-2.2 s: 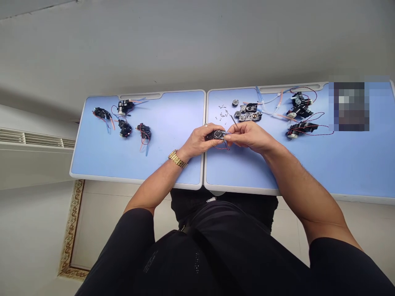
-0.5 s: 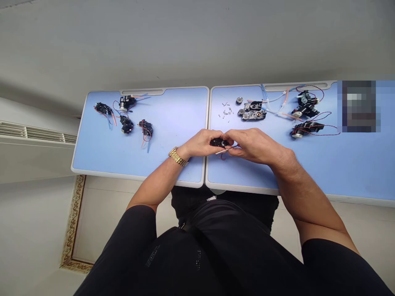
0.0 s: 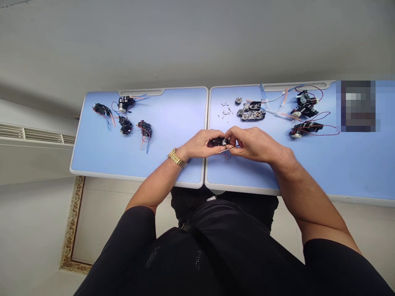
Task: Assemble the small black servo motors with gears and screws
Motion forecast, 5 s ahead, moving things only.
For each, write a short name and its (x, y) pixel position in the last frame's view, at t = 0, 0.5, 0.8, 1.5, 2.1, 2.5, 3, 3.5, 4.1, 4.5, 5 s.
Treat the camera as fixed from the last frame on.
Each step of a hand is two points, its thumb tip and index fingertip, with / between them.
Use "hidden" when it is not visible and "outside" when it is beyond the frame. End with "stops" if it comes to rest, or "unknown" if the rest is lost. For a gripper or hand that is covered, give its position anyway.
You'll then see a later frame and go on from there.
black servo motor assembly with wires and tubes: (217, 142) (216, 142) (219, 140) (218, 136) (217, 136) (218, 136) (219, 136) (220, 131) (218, 127) (216, 124) (215, 125)
thin metal screwdriver: (229, 149) (226, 152) (229, 147) (230, 145) (229, 145) (227, 147) (225, 145) (220, 155) (238, 135) (259, 122) (241, 124)
round black and silver gear: (226, 141) (224, 143) (227, 141) (227, 137) (227, 136) (227, 137) (226, 136) (221, 145) (234, 131) (257, 123) (243, 121)
left hand: (227, 151)/(228, 144) (220, 147)/(225, 146) (225, 145)/(227, 141) (225, 142)/(228, 133) (228, 141)/(227, 132) (225, 139)/(230, 134) (225, 140)/(230, 134) (221, 133)/(228, 129) (216, 125)/(223, 120) (214, 123)/(221, 117) (215, 123)/(221, 117)
right hand: (230, 149)/(229, 143) (228, 149)/(228, 146) (232, 147)/(229, 143) (230, 142)/(229, 139) (229, 143)/(228, 137) (231, 143)/(228, 140) (229, 143)/(227, 138) (226, 146)/(226, 147) (232, 135)/(231, 131) (257, 126)/(257, 127) (245, 127)/(242, 124)

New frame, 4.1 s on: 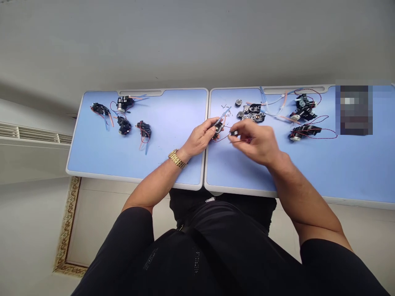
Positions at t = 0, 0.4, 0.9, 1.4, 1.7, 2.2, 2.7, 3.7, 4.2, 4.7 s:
black servo motor assembly with wires and tubes: (218, 128) (216, 126) (215, 126) (216, 126) (216, 127) (215, 127) (219, 138) (219, 136) stops
thin metal screwdriver: (238, 137) (259, 124) (240, 126) (248, 121) (254, 120) (253, 117) (232, 130) (238, 122) stops
round black and silver gear: (235, 133) (258, 126) (244, 124) stops
left hand: (216, 127)/(223, 121) (214, 124)/(221, 118) (215, 125)/(221, 119) (215, 125)/(221, 119) (215, 125)/(221, 118) (222, 140)/(224, 120) (215, 149)/(228, 135) (226, 144)/(229, 134) (226, 145)/(228, 133) (227, 142)/(227, 133)
right hand: (232, 137)/(231, 133) (257, 129)/(256, 129) (245, 129)/(242, 126) (249, 123)/(245, 126) (253, 124)/(251, 126) (252, 119)/(247, 122) (230, 133)/(227, 136) (227, 132)/(234, 138) (228, 130)/(234, 136) (235, 128)/(232, 127)

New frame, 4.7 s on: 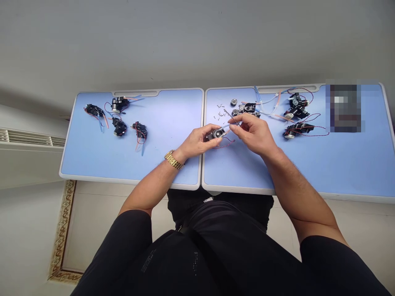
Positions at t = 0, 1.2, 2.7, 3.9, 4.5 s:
black servo motor assembly with wires and tubes: (215, 134) (215, 128) (214, 131) (215, 144) (214, 147)
thin metal screwdriver: (233, 119) (225, 131) (232, 129) (233, 140) (230, 140)
left hand: (223, 141)/(223, 132) (222, 133)/(218, 118) (223, 137)/(220, 117) (223, 153)/(225, 144) (223, 158)/(223, 150)
right hand: (231, 127)/(228, 127) (228, 138)/(220, 127) (240, 131)/(230, 131) (241, 134)/(231, 142) (234, 137)/(225, 146)

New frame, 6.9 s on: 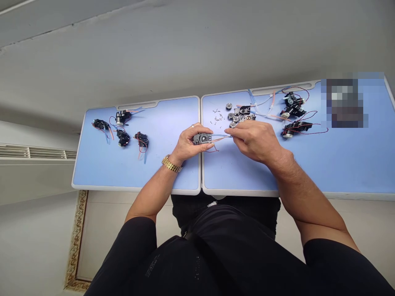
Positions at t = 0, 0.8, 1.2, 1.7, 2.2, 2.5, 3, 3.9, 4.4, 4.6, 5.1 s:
black servo motor assembly with wires and tubes: (202, 139) (204, 136) (202, 134) (203, 132) (203, 131) (205, 134) (212, 139) stops
thin metal screwdriver: (223, 137) (223, 138) (226, 133) (221, 135) (221, 135) (230, 124) (225, 133) (230, 132) (233, 129) stops
left hand: (215, 148)/(211, 135) (214, 145)/(213, 134) (212, 141)/(211, 131) (209, 136)/(211, 131) (208, 136)/(211, 130) (214, 141)/(213, 131) (219, 145)/(220, 135) stops
right hand: (235, 134)/(226, 135) (229, 139)/(221, 140) (231, 136)/(227, 140) (225, 138)/(224, 144) (225, 139)/(225, 143) (232, 133)/(225, 135) (215, 139)/(223, 143) (212, 140)/(226, 143) (217, 141)/(225, 143) (216, 142)/(224, 143) (215, 141)/(222, 141)

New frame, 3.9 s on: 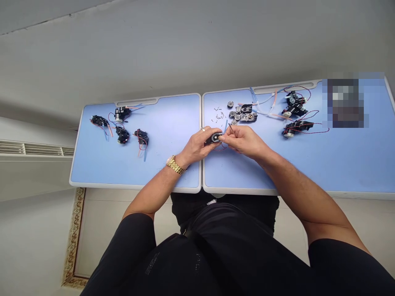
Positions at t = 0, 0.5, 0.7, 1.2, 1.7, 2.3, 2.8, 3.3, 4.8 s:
black servo motor assembly with wires and tubes: (214, 138) (212, 138) (212, 138) (211, 137) (212, 136) (210, 136) (206, 133) (205, 133) (211, 133)
thin metal screwdriver: (232, 130) (235, 127) (235, 127) (236, 128) (236, 126) (240, 120) (245, 122) (225, 137) (223, 135)
left hand: (221, 145)/(222, 134) (221, 145)/(222, 132) (221, 145)/(222, 133) (220, 143)/(221, 132) (220, 143)/(221, 132) (218, 143)/(220, 127) (215, 139)/(213, 128) (214, 140)/(213, 129) (215, 133)/(215, 125)
right hand: (214, 138)/(227, 141) (219, 139)/(226, 141) (218, 140)/(226, 141) (217, 138)/(223, 139) (217, 138)/(223, 138) (222, 134)/(225, 129) (230, 133)/(236, 134) (228, 140)/(224, 144) (223, 140)/(225, 144)

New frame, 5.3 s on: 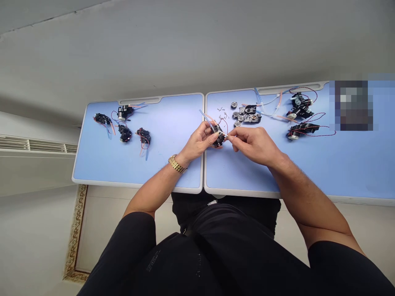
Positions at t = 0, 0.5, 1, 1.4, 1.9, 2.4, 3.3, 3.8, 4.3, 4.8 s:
thin metal screwdriver: (228, 136) (224, 135) (222, 134) (221, 132) (221, 134) (220, 134) (220, 138) (235, 124) (226, 138) (224, 140)
left hand: (219, 135)/(218, 127) (224, 141)/(220, 131) (220, 134)/(220, 128) (219, 134)/(219, 129) (220, 134)/(221, 129) (218, 131)/(220, 129) (215, 130)/(216, 129) (221, 144)/(217, 131) (221, 144)/(222, 136) (219, 142)/(222, 136)
right hand: (229, 139)/(230, 146) (227, 138)/(231, 148) (225, 137)/(222, 138) (224, 138)/(218, 138) (225, 138)/(221, 134) (224, 139)/(220, 136) (223, 142)/(221, 144) (239, 130)/(239, 140) (229, 141)/(235, 152) (228, 143)/(229, 149)

